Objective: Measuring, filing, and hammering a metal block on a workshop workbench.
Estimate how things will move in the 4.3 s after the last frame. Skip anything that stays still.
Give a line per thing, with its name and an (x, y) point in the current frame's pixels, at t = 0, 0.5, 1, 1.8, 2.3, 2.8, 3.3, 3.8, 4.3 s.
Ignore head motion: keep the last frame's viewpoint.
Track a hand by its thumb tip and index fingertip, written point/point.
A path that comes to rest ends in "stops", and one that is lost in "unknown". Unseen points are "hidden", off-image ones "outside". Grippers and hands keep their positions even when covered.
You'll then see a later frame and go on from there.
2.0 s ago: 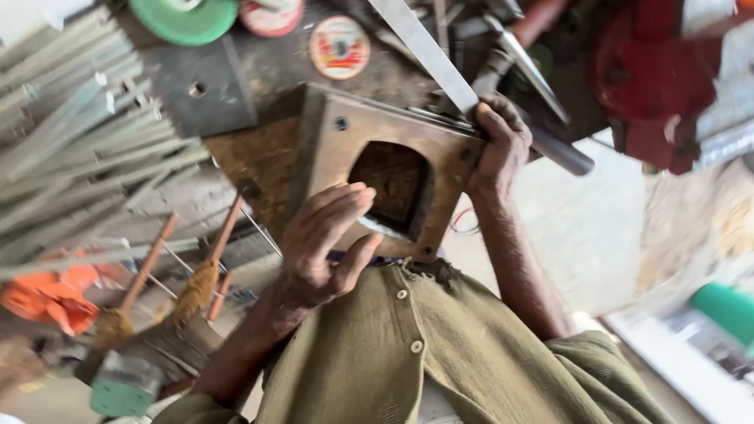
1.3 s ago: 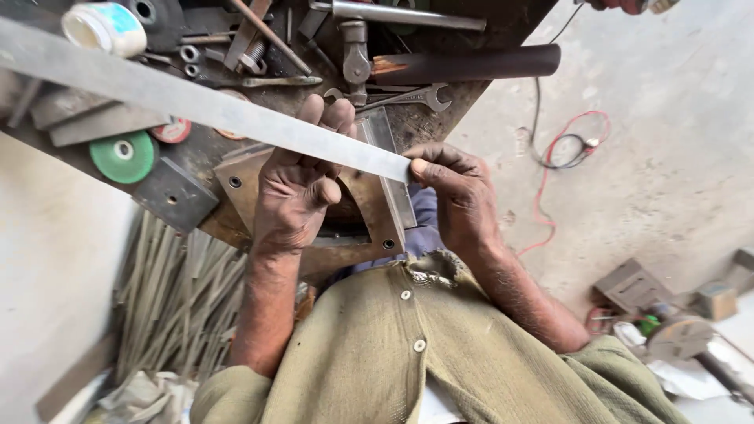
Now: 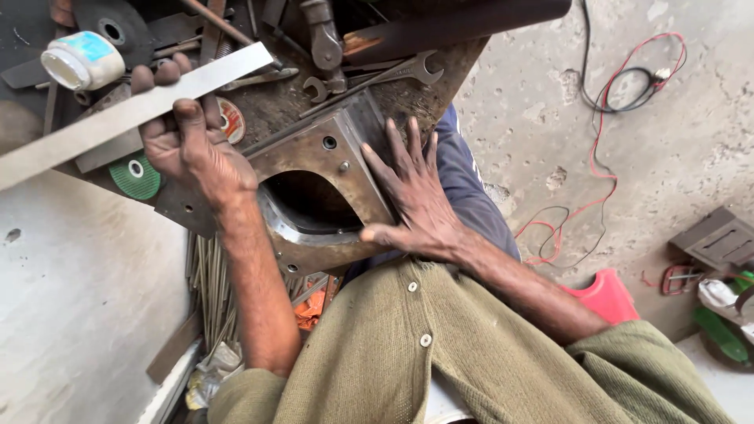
steel ruler: (124, 115) (127, 103) (144, 97) (155, 75) (139, 96) (143, 87) (165, 80) stops
hammer with dark wooden handle: (430, 28) (430, 28) (430, 28) (430, 28) (430, 28) (412, 46) (482, 211) (455, 235) (458, 237)
left hand: (188, 98)/(145, 74) (204, 86)/(165, 60) (208, 89)/(170, 69) (219, 80)/(203, 71) (216, 83)/(174, 59) (216, 80)/(181, 59) (218, 77)/(184, 52) (204, 74)/(160, 49) (210, 77)/(169, 52)
right hand: (362, 241)/(366, 148) (346, 209)/(340, 114) (386, 266)/(374, 173) (420, 285)/(405, 223) (454, 139)/(436, 104) (450, 65)/(438, 23) (460, 240)/(483, 216) (448, 266)/(454, 236) (455, 267)/(456, 232)

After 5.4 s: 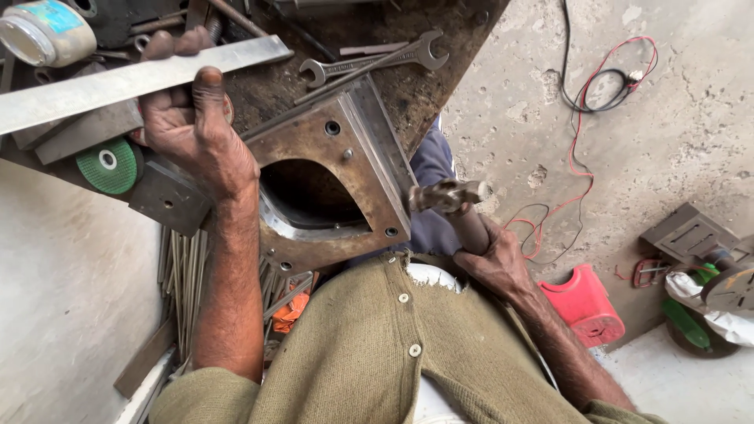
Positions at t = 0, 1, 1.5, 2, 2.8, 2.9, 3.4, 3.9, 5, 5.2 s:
steel ruler: (135, 80) (94, 129) (93, 139) (83, 141) (144, 158) (99, 223) (174, 373) (424, 254) (332, 331) (320, 325)
hammer with dark wooden handle: (465, 224) (420, 17) outside outside outside stops
left hand: (213, 74)/(170, 46) (210, 83)/(173, 59) (198, 90)/(158, 66) (210, 88)/(172, 64) (157, 168)/(152, 158) (133, 222)/(123, 216) (254, 340)/(240, 328) (440, 297)/(427, 283) (385, 329)/(374, 318) (373, 322)/(363, 312)
right hand: (461, 257)/(463, 225) (423, 60)/(442, 0) outside (428, 1)/outside (389, 218)/(382, 219) (379, 225)/(371, 227) (375, 253)/(366, 259) (495, 268)/(495, 265) (443, 252)/(348, 247) (443, 249)/(359, 246)

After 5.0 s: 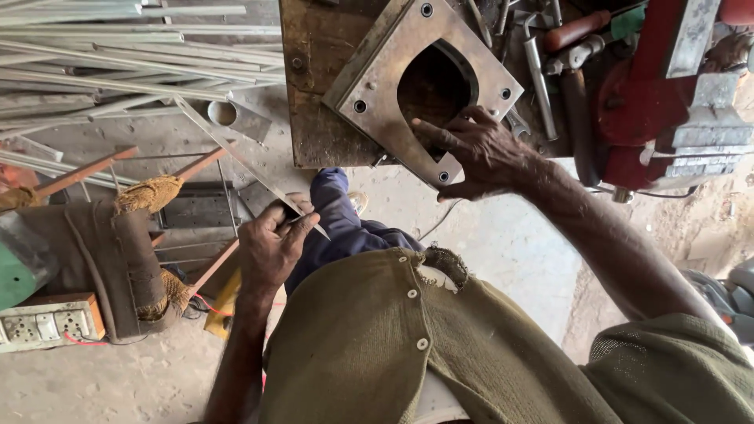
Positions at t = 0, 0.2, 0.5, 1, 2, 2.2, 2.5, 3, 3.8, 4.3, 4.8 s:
steel ruler: (251, 167) (243, 149) (222, 141) (206, 129) (243, 103) (249, 105) (255, 110) (261, 115) (263, 118) (264, 110) (284, 117)
square metal block with cavity: (431, 94) (431, 94) (431, 94) (431, 94) (428, 109) (431, 111) (438, 116) (446, 124) (460, 119) (460, 119) (447, 112)
left hand: (315, 215)/(307, 200) (311, 200)/(302, 185) (305, 187)/(296, 172) (309, 171)/(299, 149) (331, 146)/(321, 116) (333, 149)/(323, 117) (337, 155)/(327, 123) (337, 157)/(327, 125) (329, 150)/(314, 123) (330, 148)/(314, 117) (345, 159)/(333, 126)
right hand: (440, 200)/(418, 121) (438, 200)/(416, 132) (442, 194)/(419, 121) (441, 189)/(428, 108) (500, 130)/(515, 111) (503, 135)/(519, 118) (508, 138)/(526, 122) (515, 150)/(532, 134) (520, 137)/(539, 121) (527, 142)/(544, 131) (509, 139)/(528, 135)

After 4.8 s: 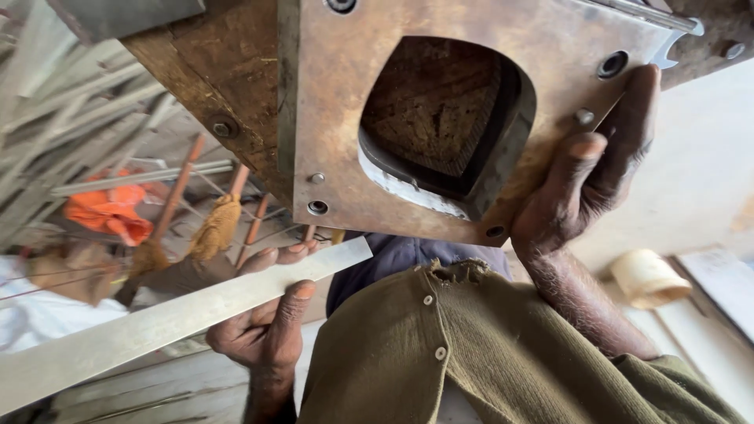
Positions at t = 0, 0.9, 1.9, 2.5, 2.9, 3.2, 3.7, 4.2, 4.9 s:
steel ruler: (183, 316) (281, 356) (229, 410) outside outside outside (475, 234) outside hidden
square metal block with cavity: (448, 124) (403, 142) (422, 131) (385, 141) (385, 141) (385, 141) (385, 141) (343, 87) (319, 149)
left hand: (307, 283)/(269, 250) (367, 298)/(338, 266) (345, 319)/(310, 291) (363, 332)/(323, 301) (382, 342)/(345, 316) (408, 358)/(371, 329) (502, 364)/(483, 288) (481, 212)/(400, 101) (358, 258)/(227, 272)
right hand: (593, 145)/(649, 93) (507, 164)/(597, 100) (552, 136)/(629, 83) (537, 196)/(548, 170) (494, 246)/(500, 222) (498, 339)/(499, 277) (506, 268)/(515, 246) outside (346, 126)/outside

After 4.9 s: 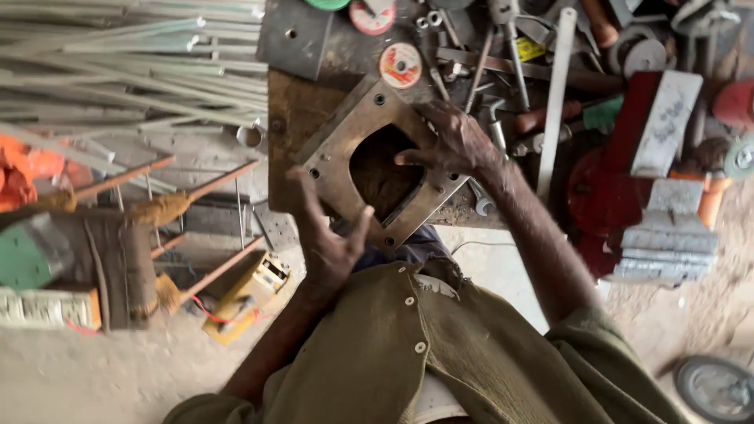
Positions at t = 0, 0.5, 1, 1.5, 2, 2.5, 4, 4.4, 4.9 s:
square metal block with cavity: (382, 165) (386, 166) (388, 176) (378, 169) (389, 165) (398, 162) (405, 161) (400, 158) (393, 165)
left hand: (379, 216)/(327, 180) (373, 181)/(295, 170) (360, 179)/(296, 137) (352, 153)/(335, 86) (347, 152)/(313, 94) (328, 208)/(326, 188) (340, 204)/(339, 184) (345, 206)/(344, 187) (345, 208)/(345, 184)
right hand: (403, 161)/(415, 104) (409, 161)/(404, 87) (416, 183)/(425, 111) (398, 191)/(446, 150) (425, 249)/(434, 210) (399, 279)/(418, 237) (426, 245)/(441, 219) (418, 246)/(442, 218) (422, 252)/(441, 228)

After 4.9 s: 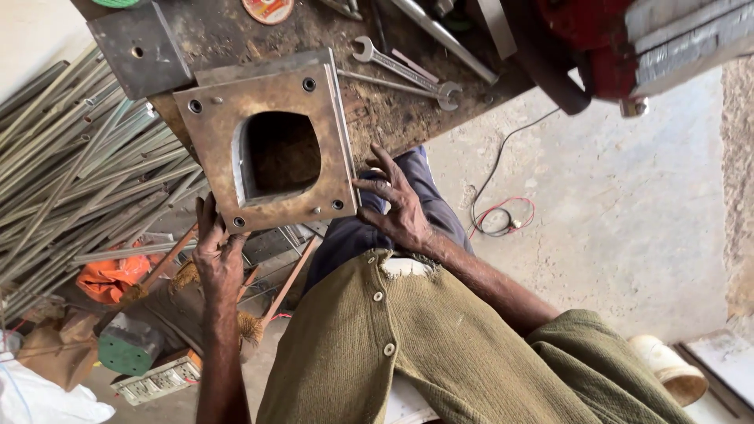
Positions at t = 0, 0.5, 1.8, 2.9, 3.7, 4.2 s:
hammer with dark wooden handle: (540, 53) (540, 53) (540, 53) (540, 53) (544, 34) (543, 41)
thin round metal file: (386, 84) (386, 84) (359, 105) (355, 116) (359, 124) (358, 127)
left hand: (249, 225)/(236, 202) (246, 231)/(223, 203) (354, 64)/(337, 56) (364, 64)/(340, 71) (348, 66)/(333, 75) (340, 66)/(328, 77)
right hand: (361, 215)/(354, 183) (381, 187)/(366, 166) (356, 112)/(354, 109) (355, 124)/(353, 122) outside (481, 48)/outside

